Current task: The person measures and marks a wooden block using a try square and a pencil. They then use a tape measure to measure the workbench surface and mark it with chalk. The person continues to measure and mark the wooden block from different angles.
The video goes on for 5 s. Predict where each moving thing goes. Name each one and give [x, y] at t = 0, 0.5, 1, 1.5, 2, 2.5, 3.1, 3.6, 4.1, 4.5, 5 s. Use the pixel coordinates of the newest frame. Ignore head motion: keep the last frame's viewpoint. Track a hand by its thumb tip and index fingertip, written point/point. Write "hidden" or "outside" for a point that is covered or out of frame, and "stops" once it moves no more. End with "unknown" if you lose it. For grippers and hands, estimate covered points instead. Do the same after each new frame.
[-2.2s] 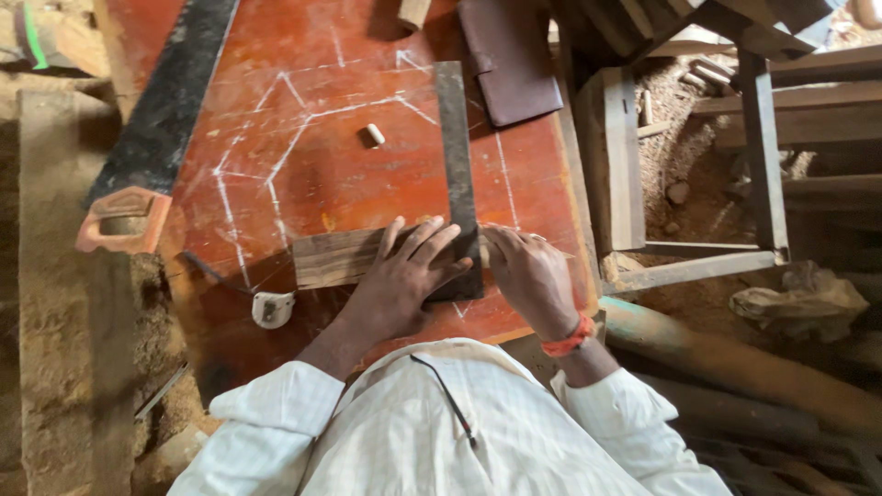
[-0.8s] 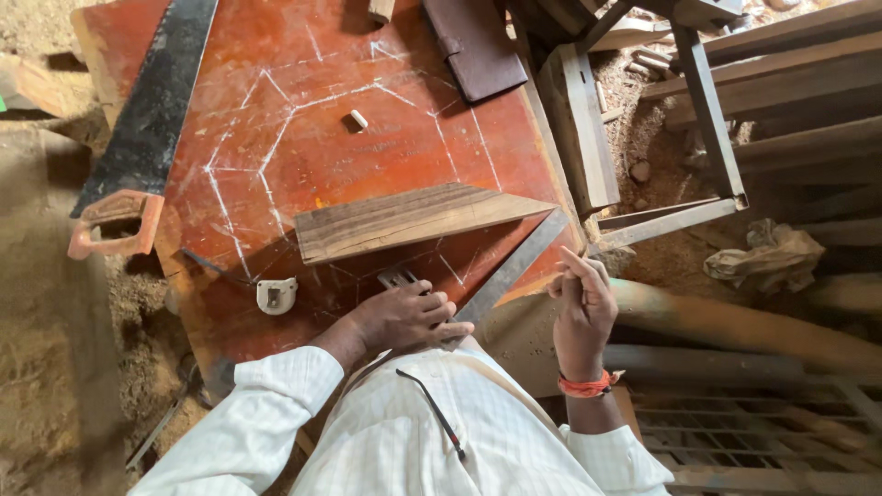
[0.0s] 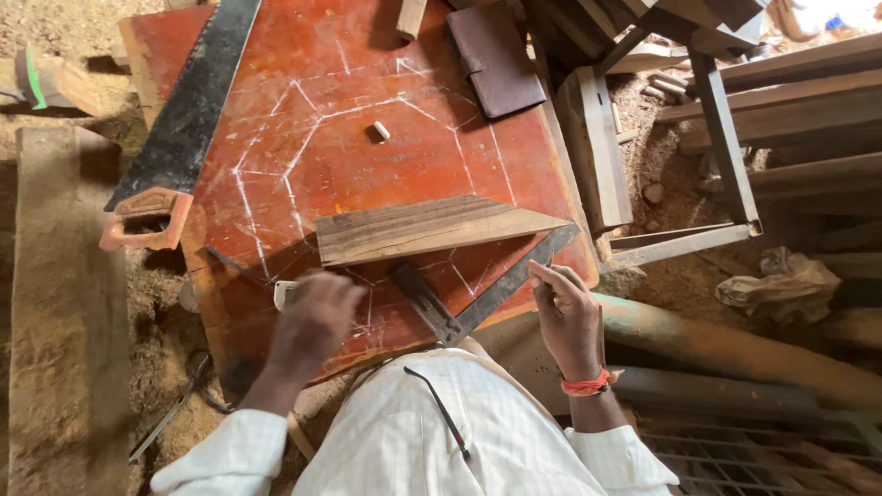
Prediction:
wooden block with angled end: [430, 227] [430, 227] [404, 219] [414, 246] [410, 229] [391, 212] [395, 213] [395, 214] [395, 215] [399, 218] [428, 233]
short pencil: [549, 263] hidden hidden hidden hidden hidden hidden hidden hidden hidden [580, 232]
left hand: [359, 298]/[357, 288] [316, 279]/[288, 241] [325, 264]/[316, 203] [330, 297]/[325, 262] [337, 293]/[315, 247] [348, 283]/[304, 243] [349, 283]/[304, 245] [349, 282]/[304, 242] [349, 283]/[305, 243] [326, 272]/[290, 213] [412, 338]/[431, 311]
right hand: [534, 279]/[529, 262] [508, 259]/[503, 240] [524, 237]/[537, 211] [528, 259]/[536, 237] [520, 216]/[526, 192] [487, 159]/[486, 132] [494, 162]/[487, 132] [491, 166]/[487, 134] [486, 167]/[489, 134] [515, 199]/[515, 179] [569, 245]/[564, 230]

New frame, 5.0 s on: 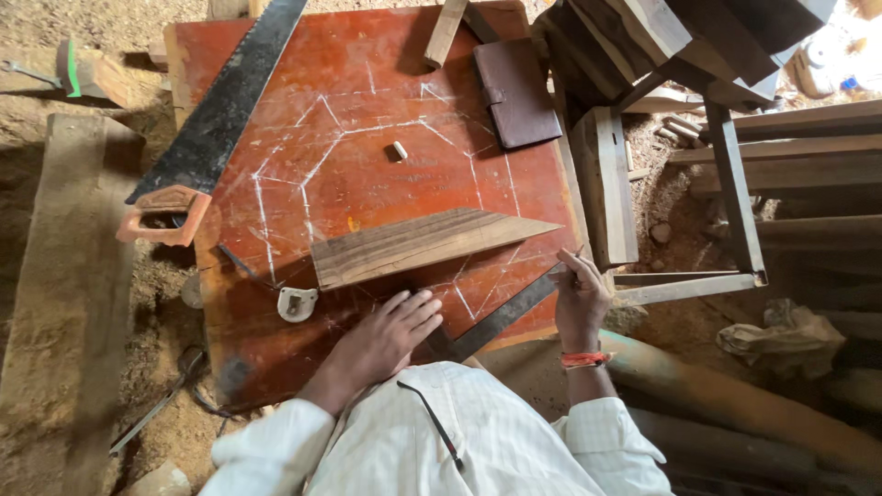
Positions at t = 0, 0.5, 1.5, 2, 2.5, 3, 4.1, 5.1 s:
metal try square: [493, 324] [569, 312] [470, 184] [471, 178] [473, 176] [473, 180] [495, 244] [490, 243]
short pencil: [577, 254] [648, 307] [521, 207] [503, 201] [499, 204] hidden [585, 237] [496, 184]
left hand: [405, 346]/[426, 320] [494, 370]/[498, 331] [451, 283]/[484, 231] [459, 286]/[490, 235] [462, 280]/[492, 236] [458, 279]/[493, 232] [469, 190]/[451, 153] [466, 189]/[456, 151]
right hand: [566, 265]/[561, 250] [668, 299]/[673, 284] [524, 214]/[524, 200] [515, 207]/[509, 200] [511, 206]/[507, 202] [520, 262]/[511, 263] [587, 252]/[591, 237] [508, 191]/[504, 186]

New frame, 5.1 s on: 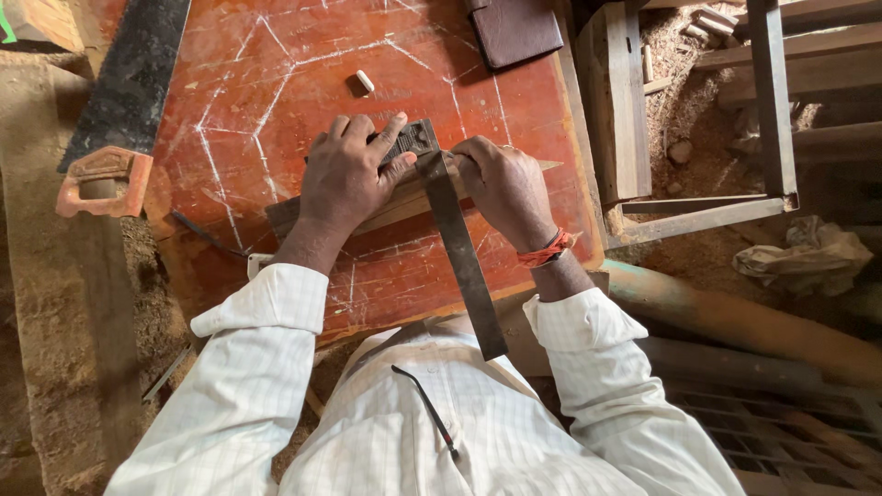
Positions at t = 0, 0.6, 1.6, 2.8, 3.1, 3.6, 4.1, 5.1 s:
metal try square: [449, 220] [451, 222] [485, 235] [475, 221] stops
white tape measure: [258, 263] [258, 263] [258, 263] [374, 326] [273, 290] [245, 219] [248, 213] [260, 205]
short pencil: [449, 154] hidden [536, 239] [401, 274] [481, 173] [431, 120] [431, 117] [426, 114]
left hand: [416, 162]/[400, 117] [418, 163]/[401, 119] [378, 285]/[368, 261] [406, 344]/[364, 251] [296, 274]/[291, 259] [252, 213]/[247, 213] [257, 210]/[248, 210] [264, 207]/[257, 209]
right hand: [463, 162]/[458, 156] [465, 163]/[462, 169] [526, 280]/[524, 244] [407, 301]/[400, 290] [466, 203]/[462, 195] [427, 145]/[429, 135] [430, 142]/[428, 134] [424, 143]/[421, 132]

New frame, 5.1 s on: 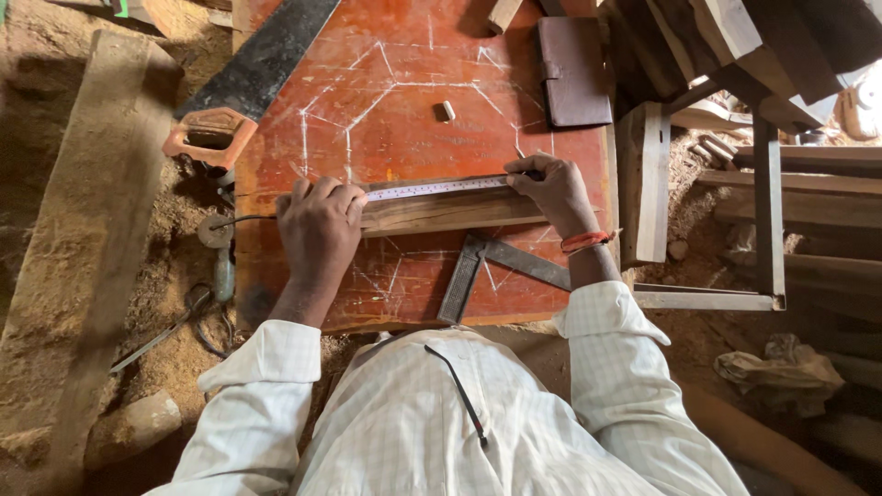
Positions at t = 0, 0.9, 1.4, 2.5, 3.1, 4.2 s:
short pencil: [520, 154] [527, 180] [538, 152] [534, 160] stops
right hand: [511, 179]/[510, 169] [550, 166]/[548, 152] [526, 175]/[523, 165] [522, 182]/[519, 172] stops

